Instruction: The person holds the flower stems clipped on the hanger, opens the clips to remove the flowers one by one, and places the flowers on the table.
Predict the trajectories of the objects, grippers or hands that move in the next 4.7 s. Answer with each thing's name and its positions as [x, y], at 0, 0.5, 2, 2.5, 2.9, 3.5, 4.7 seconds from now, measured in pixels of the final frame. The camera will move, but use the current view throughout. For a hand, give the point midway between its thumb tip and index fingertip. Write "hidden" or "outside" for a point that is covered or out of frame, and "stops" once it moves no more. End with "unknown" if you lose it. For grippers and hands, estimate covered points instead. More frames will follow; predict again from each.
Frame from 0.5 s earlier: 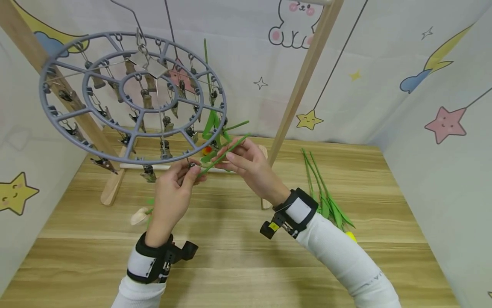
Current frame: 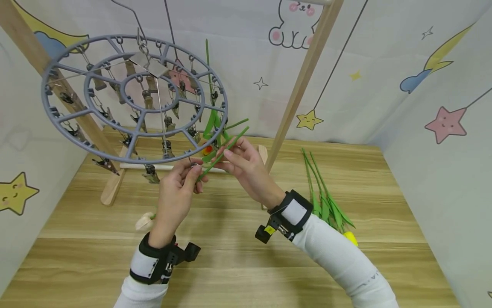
pale pink tulip: [200, 175] [201, 176] [210, 178] [228, 171] [256, 157] [291, 142] [350, 120]
left hand: [199, 164] [197, 164] [186, 165] [185, 166] [184, 163] stops
right hand: [222, 150] [218, 154] [219, 157] [238, 146] [259, 130] [300, 114] [356, 86]

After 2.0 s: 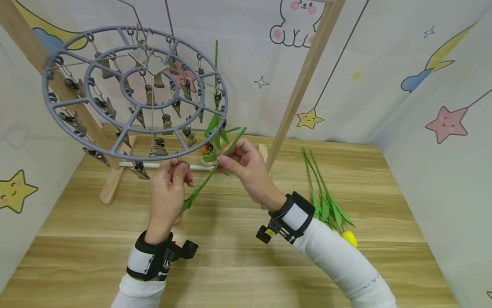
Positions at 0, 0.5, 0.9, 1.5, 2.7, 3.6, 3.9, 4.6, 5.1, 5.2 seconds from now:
pale pink tulip: [208, 177] [227, 170] [257, 156] [292, 142] [352, 122] [353, 135] [346, 154] [338, 177] [333, 180] [331, 181]
right hand: [218, 156] [238, 146] [259, 130] [300, 114] [359, 87] [343, 118] [333, 133] [323, 151] [318, 157] [317, 159]

